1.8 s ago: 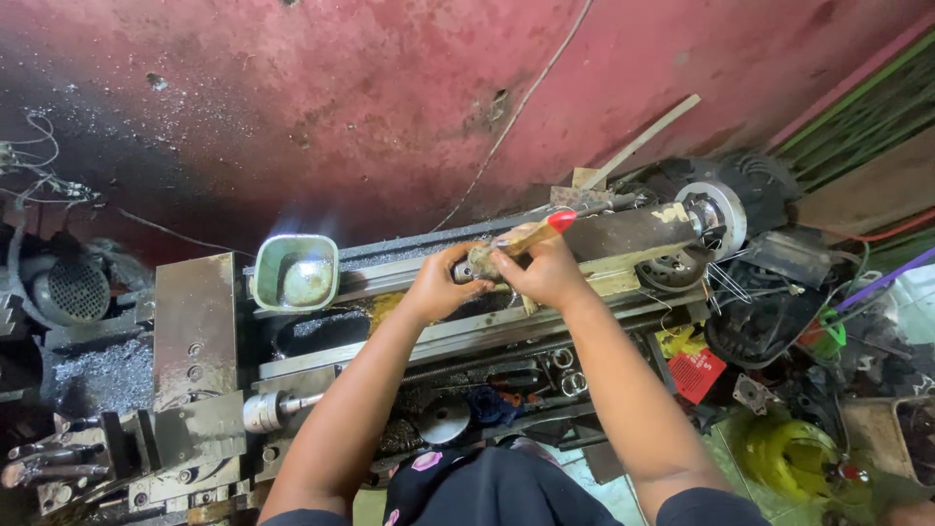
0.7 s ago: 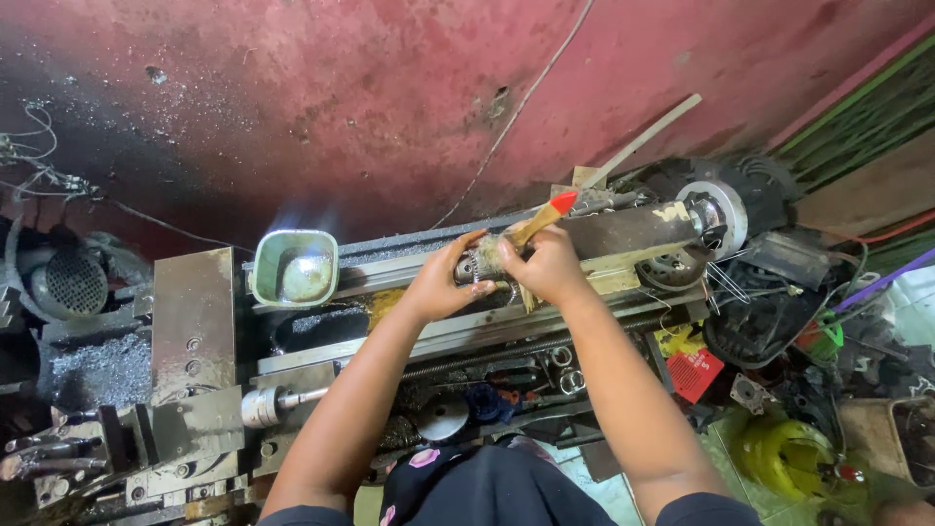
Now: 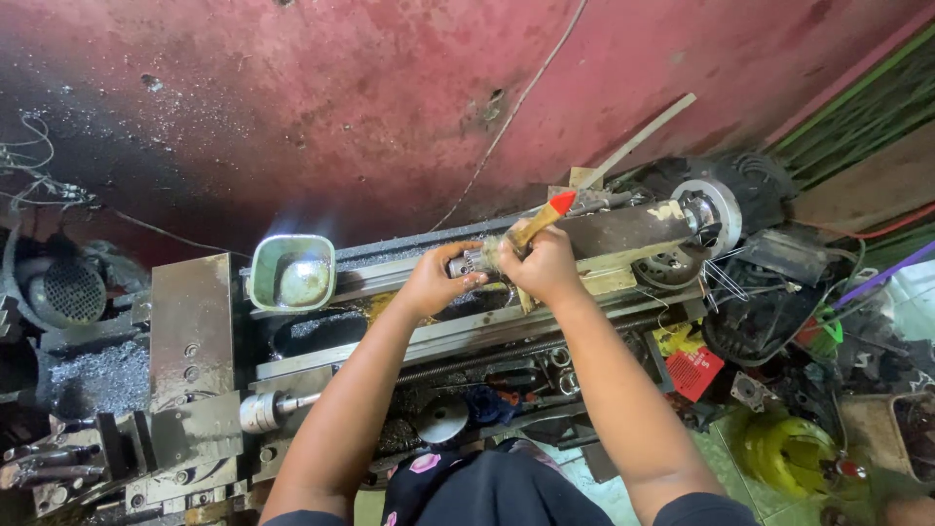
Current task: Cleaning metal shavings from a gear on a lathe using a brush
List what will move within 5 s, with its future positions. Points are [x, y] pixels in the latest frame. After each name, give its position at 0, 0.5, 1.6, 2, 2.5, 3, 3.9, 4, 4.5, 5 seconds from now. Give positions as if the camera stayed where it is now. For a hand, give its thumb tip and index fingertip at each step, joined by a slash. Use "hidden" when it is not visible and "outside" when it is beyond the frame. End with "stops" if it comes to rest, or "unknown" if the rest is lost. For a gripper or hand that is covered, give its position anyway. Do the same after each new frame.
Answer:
wooden paintbrush with red tip: [527, 229] [522, 238] [527, 252] [545, 276] [533, 293] [511, 295] [522, 272] [529, 268] [538, 264] [534, 279]
left hand: [484, 276]/[483, 244] [485, 283]/[483, 243] [482, 288]/[486, 245] [482, 288]/[485, 254] [485, 298]/[489, 246] [487, 291]/[485, 242] stops
right hand: [498, 246]/[509, 242] [503, 258]/[512, 252] [498, 271]/[500, 264] [518, 283]/[507, 276] [504, 294]/[490, 284] [494, 292]/[472, 293] [499, 271]/[484, 265] [507, 270]/[496, 265] [514, 263]/[501, 257] [509, 280]/[499, 276]

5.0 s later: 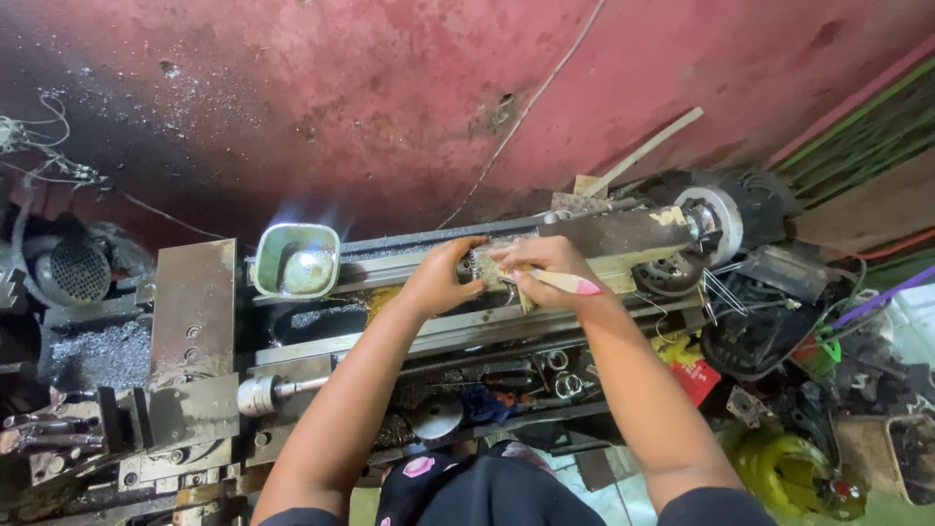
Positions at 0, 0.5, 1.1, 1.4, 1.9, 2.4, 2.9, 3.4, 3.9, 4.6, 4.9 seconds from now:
wooden paintbrush with red tip: [536, 276] [548, 273] [547, 267] [514, 278] [528, 264] [533, 265] [539, 268] [543, 263] [536, 258] [522, 260] [527, 261]
right hand: [511, 276]/[502, 272] [522, 272]/[514, 278] [514, 261]/[511, 270] [483, 272]/[483, 281] [497, 257]/[499, 262] [498, 269]/[503, 270] [506, 262]/[511, 269] [510, 257]/[517, 265] [496, 248]/[502, 248] [489, 258]/[489, 247] [492, 263]/[494, 251]

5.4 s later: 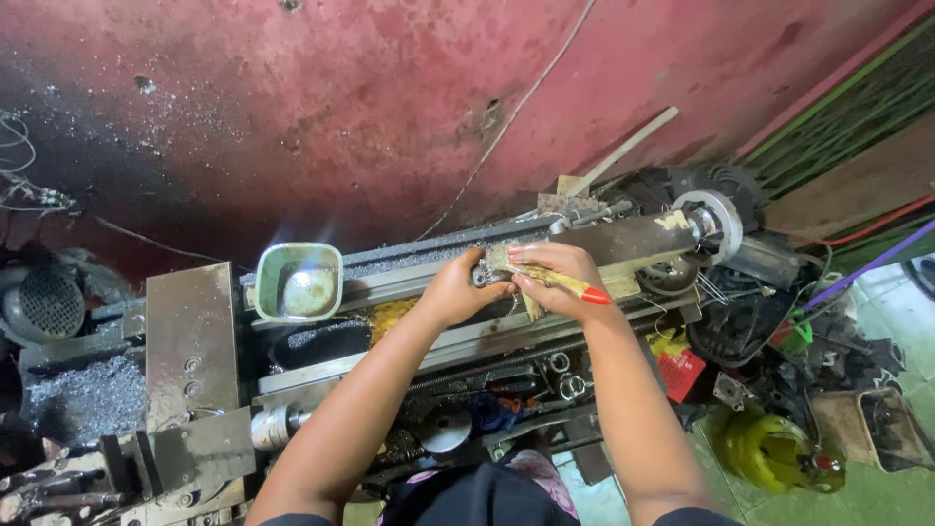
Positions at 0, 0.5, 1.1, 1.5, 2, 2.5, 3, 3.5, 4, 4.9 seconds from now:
wooden paintbrush with red tip: [546, 276] [555, 283] [555, 279] [558, 279] [555, 281] [556, 285] [563, 284] [570, 284] [534, 302] [557, 262]
left hand: [514, 285]/[489, 256] [507, 293]/[497, 254] [509, 295]/[493, 254] [508, 288]/[492, 258] [505, 292]/[494, 253] [507, 295]/[497, 253] stops
right hand: [514, 280]/[512, 267] [519, 290]/[518, 279] [520, 281]/[515, 271] [522, 283]/[521, 271] [523, 284]/[517, 273] [522, 292]/[521, 280] [528, 293]/[526, 284] [538, 290]/[531, 285] [504, 309]/[501, 304] [525, 265]/[523, 260]

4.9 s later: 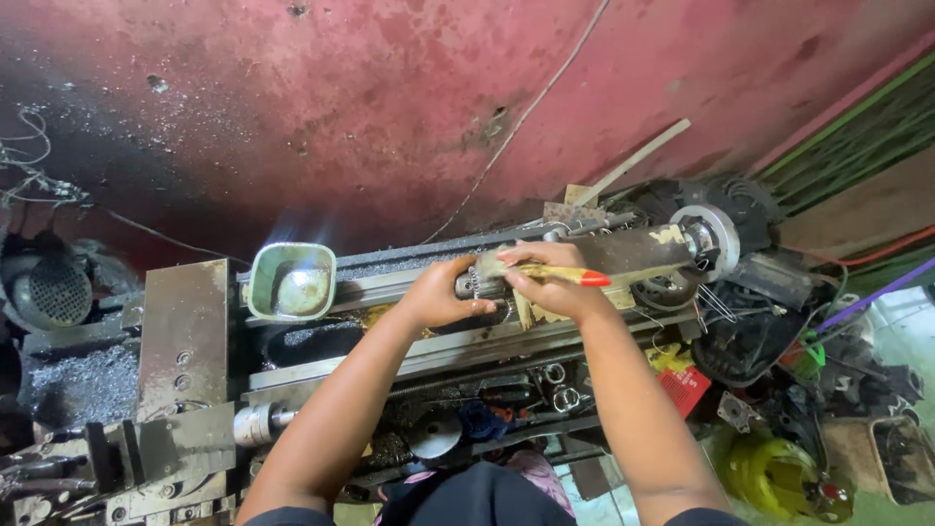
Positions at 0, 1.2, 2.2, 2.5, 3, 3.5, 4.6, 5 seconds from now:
wooden paintbrush with red tip: [542, 272] [551, 272] [552, 267] [558, 271] [555, 271] [563, 258] [555, 267] [557, 271]
right hand: [509, 274]/[508, 268] [517, 256]/[513, 251] [517, 270]/[512, 258] [526, 268]/[522, 264] [525, 271]/[521, 267] [532, 250]/[531, 245] [521, 262]/[522, 260] [526, 261]/[526, 263]

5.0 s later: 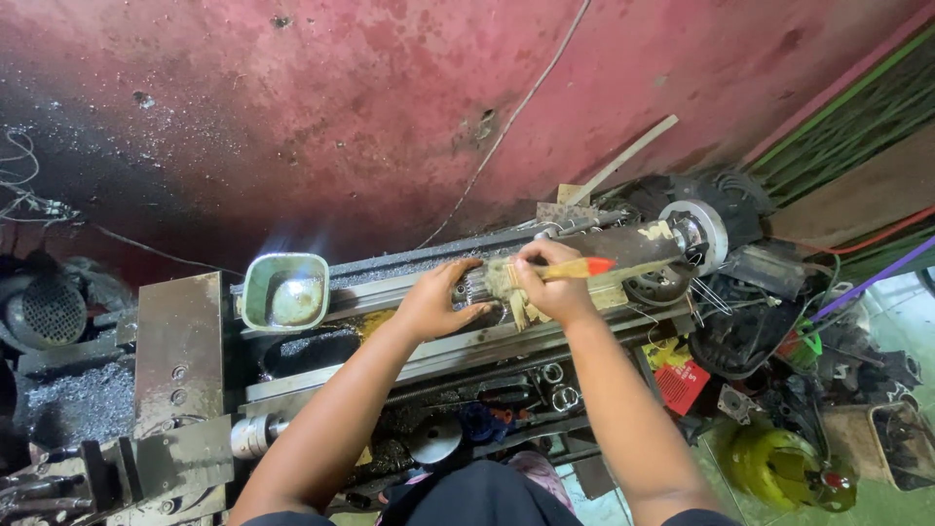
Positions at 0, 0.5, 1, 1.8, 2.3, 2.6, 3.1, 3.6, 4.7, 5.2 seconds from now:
wooden paintbrush with red tip: [548, 272] [532, 251] [541, 287] [560, 268] [536, 287] [535, 289] [541, 276] [546, 269] [540, 277] [541, 294]
left hand: [484, 307]/[482, 262] [484, 302]/[472, 264] [483, 305]/[476, 265] [494, 307]/[497, 306] [480, 305]/[462, 258] [483, 310]/[476, 265] [484, 302]/[479, 264] [480, 274]/[483, 262] [485, 306]/[472, 255] [465, 276]/[478, 264]
right hand: [516, 263]/[516, 264] [504, 252]/[500, 246] [512, 293]/[504, 286] [525, 275]/[525, 263] [508, 298]/[498, 292] [511, 299]/[499, 298] [513, 290]/[507, 285] [512, 278]/[511, 272] [515, 288]/[504, 283] [524, 304]/[515, 305]

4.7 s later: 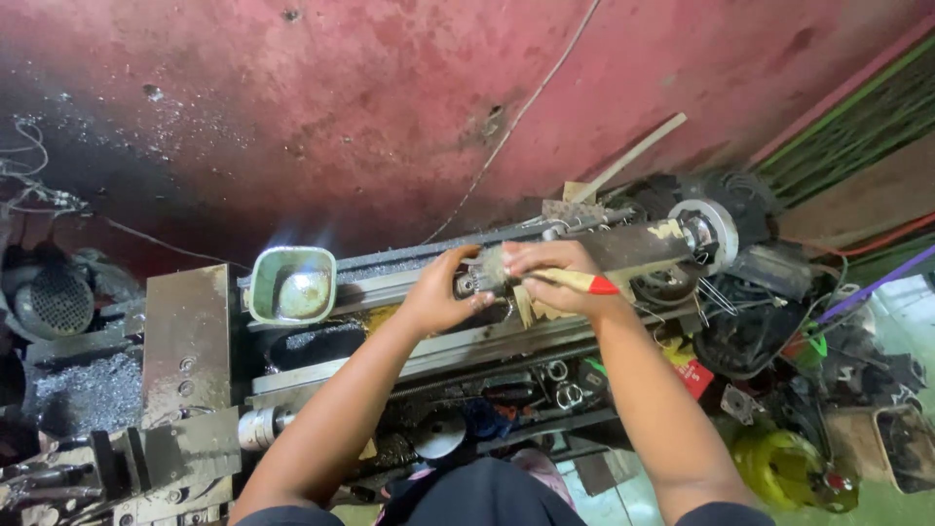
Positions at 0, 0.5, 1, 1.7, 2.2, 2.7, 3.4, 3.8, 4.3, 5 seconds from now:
left hand: [491, 302]/[479, 252] [471, 272]/[485, 261] [488, 300]/[476, 264] [492, 295]/[483, 256] [490, 294]/[481, 262] [489, 304]/[480, 263] [493, 301]/[484, 263] [491, 305]/[484, 262] [491, 301]/[487, 260] [492, 297]/[487, 258]
right hand: [522, 285]/[511, 280] [531, 302]/[522, 302] [523, 273]/[515, 265] [531, 279]/[524, 281] [530, 274]/[523, 275] [522, 282]/[513, 284] [531, 282]/[524, 278] [528, 280]/[522, 279] [524, 285]/[517, 284] [510, 290]/[515, 280]

